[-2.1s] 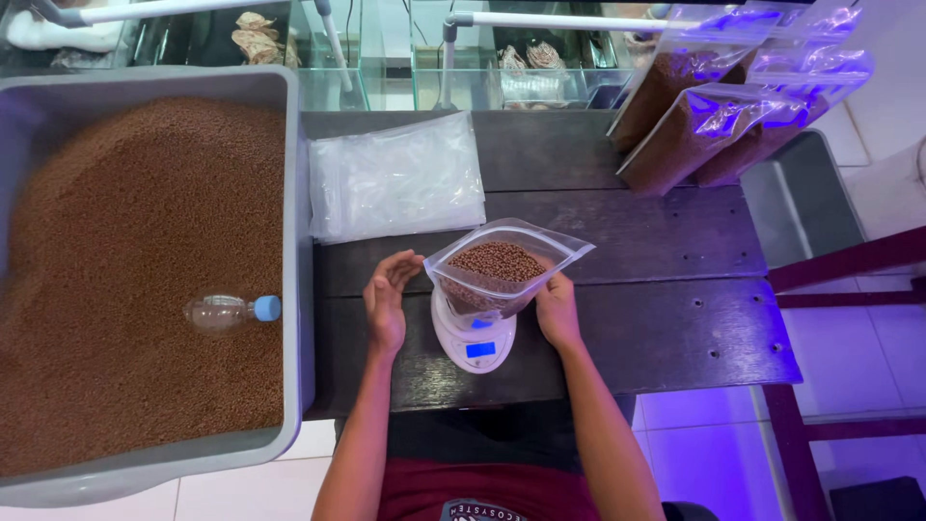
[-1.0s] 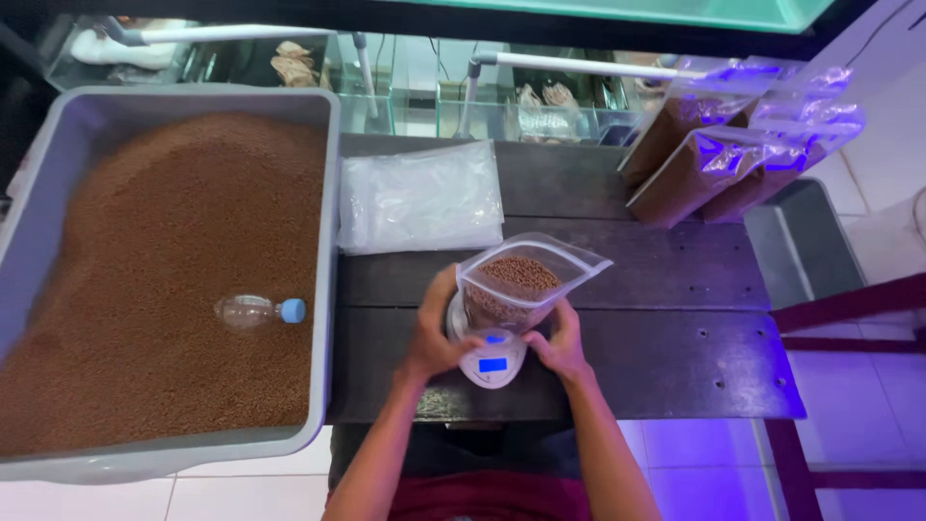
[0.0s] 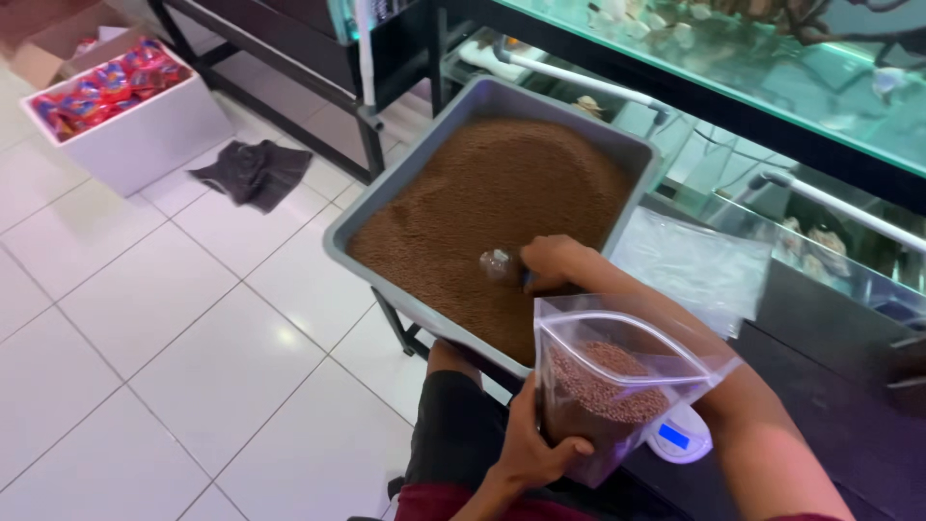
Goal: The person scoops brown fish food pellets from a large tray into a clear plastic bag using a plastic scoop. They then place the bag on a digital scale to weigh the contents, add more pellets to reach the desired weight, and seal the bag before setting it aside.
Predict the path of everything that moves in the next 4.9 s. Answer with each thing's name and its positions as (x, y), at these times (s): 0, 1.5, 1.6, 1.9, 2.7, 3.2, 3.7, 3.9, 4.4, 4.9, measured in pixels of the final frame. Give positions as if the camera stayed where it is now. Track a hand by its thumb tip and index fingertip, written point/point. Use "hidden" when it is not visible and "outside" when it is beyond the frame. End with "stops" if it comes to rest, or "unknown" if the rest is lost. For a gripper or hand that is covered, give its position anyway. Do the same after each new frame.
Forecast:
clear zip bag of brown pellets: (611, 391) (521, 221) (529, 224) (538, 231) (494, 216) (635, 233) (774, 351) (757, 370) (739, 379) (722, 378)
plastic bottle scoop with blue cap: (508, 266) (607, 129) (623, 105) (601, 127) (529, 230) (495, 279) stops
left hand: (591, 441)/(564, 372) (518, 270)/(482, 223) (523, 267)/(490, 223) (527, 270)/(496, 228) (499, 258)/(470, 222) (640, 298)/(598, 228) (755, 400)/(736, 322) (738, 413)/(730, 340) (710, 402)/(710, 342) (639, 355)/(670, 328)
right hand: (528, 296)/(533, 267) (651, 87)/(625, 110) (676, 60)/(647, 83) (662, 63)/(626, 86) (537, 247)/(534, 243) (605, 332)/(652, 246) (713, 415)/(778, 359) (707, 425)/(771, 376) (733, 439)/(766, 374) (787, 442)/(767, 391)

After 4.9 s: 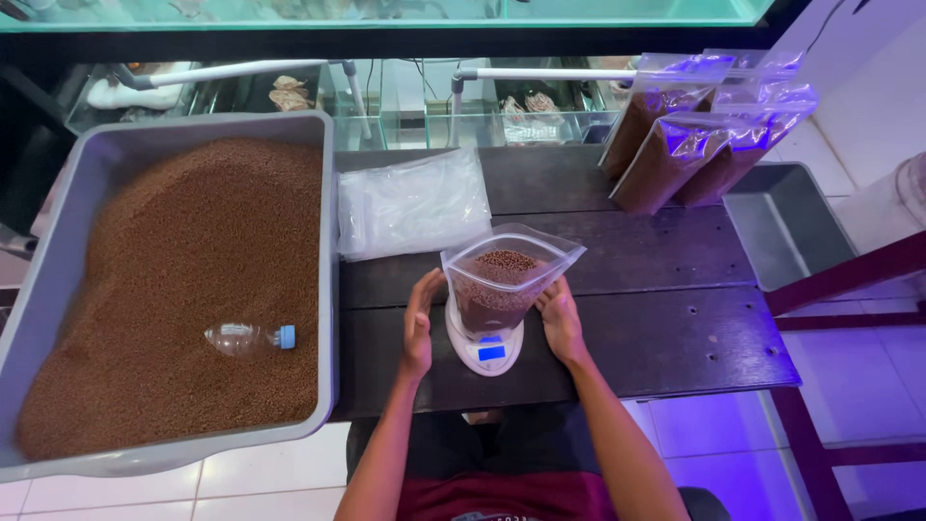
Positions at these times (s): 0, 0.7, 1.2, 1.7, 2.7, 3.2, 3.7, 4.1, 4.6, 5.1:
clear zip bag of brown pellets: (502, 279) (502, 279) (502, 279) (516, 264) (603, 292) (606, 308) stops
left hand: (413, 318)/(437, 268) (425, 322)/(438, 270) (459, 336)/(446, 274) (505, 322)/(486, 262) (596, 334)/(589, 268) (621, 300)/(617, 274) (633, 287)/(630, 279) (630, 285)/(627, 283) (632, 287)/(626, 264) (624, 284)/(616, 281)
right hand: (567, 295)/(542, 261) (558, 299)/(537, 270) (542, 312)/(537, 269) (513, 323)/(525, 270) (590, 347)/(614, 294) (630, 297)/(639, 286) (632, 291)/(639, 284) (628, 287)/(634, 285) (628, 285)/(636, 278) (637, 293)/(645, 288)

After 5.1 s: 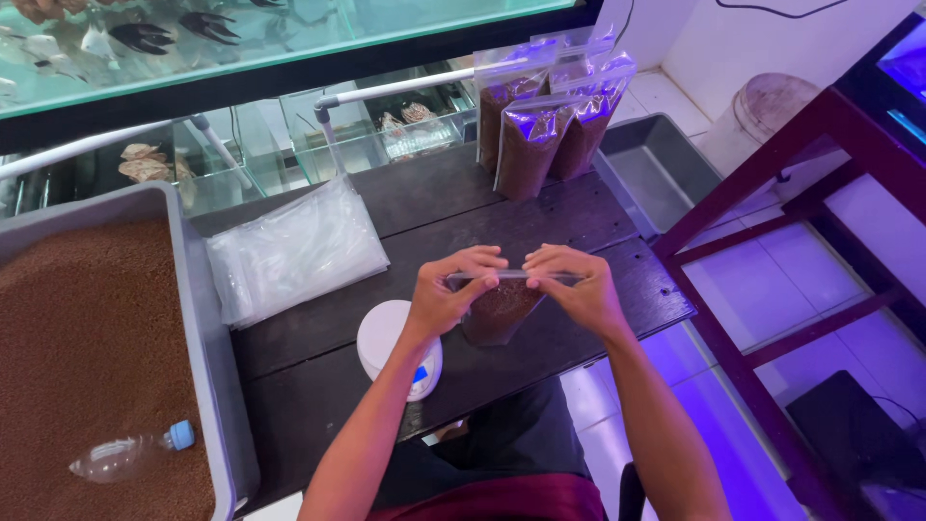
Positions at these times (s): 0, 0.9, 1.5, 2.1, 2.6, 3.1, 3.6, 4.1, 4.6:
clear zip bag of brown pellets: (503, 301) (501, 298) (499, 297) (500, 299) (498, 299) (496, 300) (514, 288) (584, 208) (613, 172)
left hand: (503, 279)/(497, 278) (475, 271)/(491, 267) (468, 274)/(480, 255) (499, 275)/(497, 276) (479, 273)/(485, 274) (498, 337)/(462, 259) (520, 323)/(492, 262) (593, 242)/(561, 205) (621, 201)/(587, 166)
right hand: (523, 282)/(529, 274) (544, 270)/(549, 269) (543, 268)/(548, 268) (520, 271)/(529, 270) (538, 272)/(545, 272) (484, 356)/(526, 274) (483, 328)/(523, 280) (556, 251)/(592, 210) (585, 212)/(613, 171)

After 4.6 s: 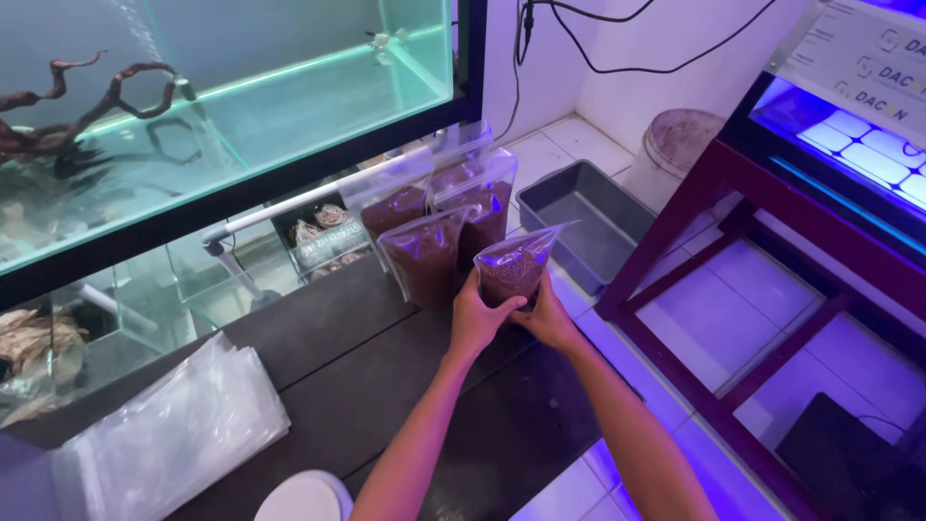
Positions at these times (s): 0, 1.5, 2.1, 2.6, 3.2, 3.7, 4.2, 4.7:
clear zip bag of brown pellets: (514, 269) (515, 249) (517, 246) (523, 244) (512, 253) stops
left hand: (529, 299)/(490, 262) (519, 281)/(478, 258) (518, 280)/(479, 258) (520, 295)/(490, 267) (406, 395)/(388, 368) (211, 487)/(186, 472) (189, 491)/(171, 477) (149, 510)/(110, 505)
right hand: (498, 312)/(519, 261) (503, 288)/(529, 235) (501, 286)/(533, 234) (512, 299)/(546, 256) (403, 415)/(406, 351) (244, 462)/(235, 420) (247, 423)/(248, 396) (270, 417)/(265, 392)

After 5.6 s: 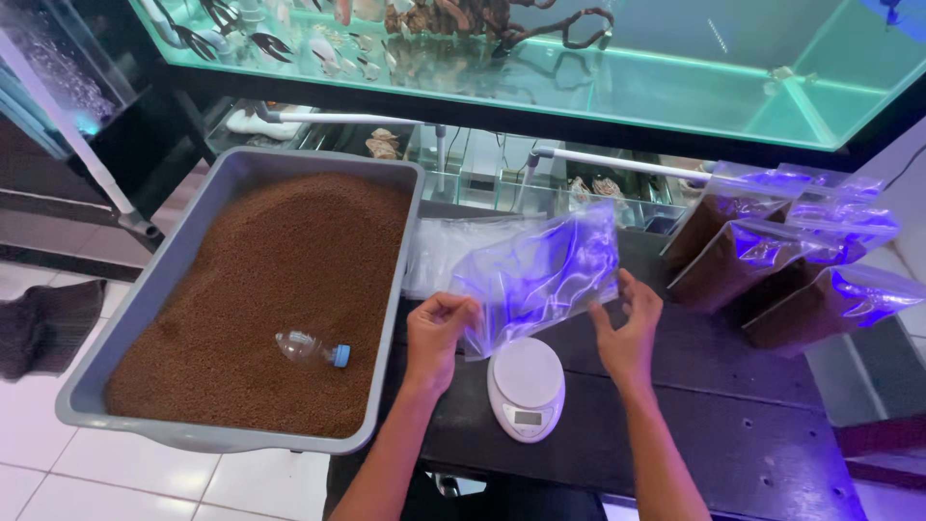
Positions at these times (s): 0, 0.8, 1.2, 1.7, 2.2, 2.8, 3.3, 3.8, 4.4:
empty clear zip bag: (538, 278) (516, 294) (501, 250) (476, 256) (559, 293) (547, 313) (561, 313) (553, 323) (566, 315)
left hand: (478, 304)/(469, 305) (539, 339)/(524, 328) (521, 313)/(509, 327) (558, 327)/(561, 314) (520, 305)/(499, 273) (472, 270)/(472, 270) (460, 278)/(462, 279) (459, 272)/(454, 285) (467, 280)/(457, 282)
right hand: (589, 309)/(622, 275) (537, 348)/(519, 335) (551, 333)/(541, 338) (569, 352)/(569, 298) (601, 370)/(593, 310) (594, 379)/(583, 339) (607, 390)/(583, 358) (596, 417)/(566, 383) (590, 419)/(595, 358)

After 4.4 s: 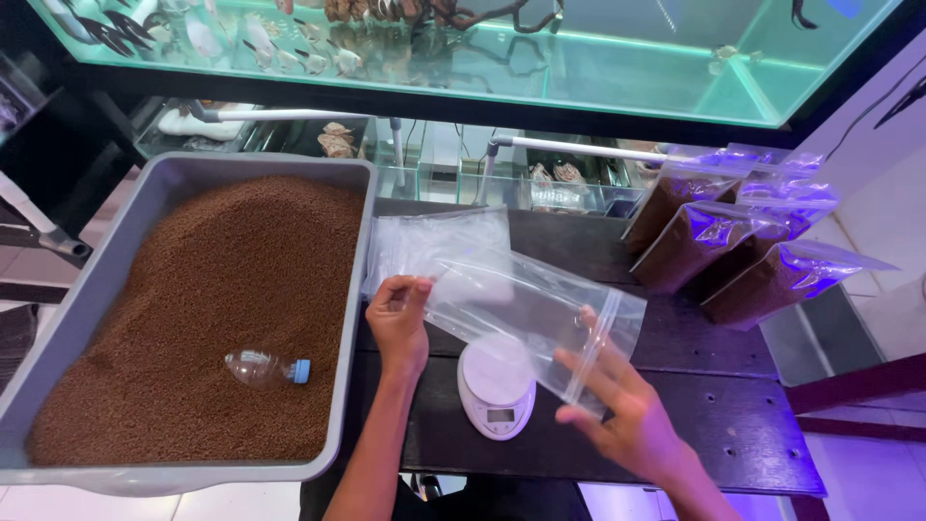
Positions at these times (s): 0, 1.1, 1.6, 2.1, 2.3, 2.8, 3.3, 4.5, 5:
plastic bottle scoop with blue cap: (266, 368) (266, 368) (266, 368) (266, 368) (266, 368) (266, 368) (266, 368) (285, 352) (273, 345)
empty clear zip bag: (530, 313) (509, 323) (522, 313) (535, 340) (524, 338) (524, 323) (506, 302) (69, 383) (87, 384)
left hand: (428, 281)/(418, 284) (424, 270)/(430, 276) (422, 284)/(417, 286) (543, 403)/(552, 304) (552, 376)/(555, 305) (539, 364)/(491, 256) (532, 327)/(477, 221) (184, 390)/outside (194, 392)/outside
right hand: (559, 417)/(561, 355) (556, 398)/(555, 361) (549, 379)/(571, 314) (562, 378)/(526, 341) (562, 375)/(522, 347) (515, 415)/(556, 310) (501, 373)/(507, 309) (312, 371)/(315, 350) (285, 360)/(292, 335)

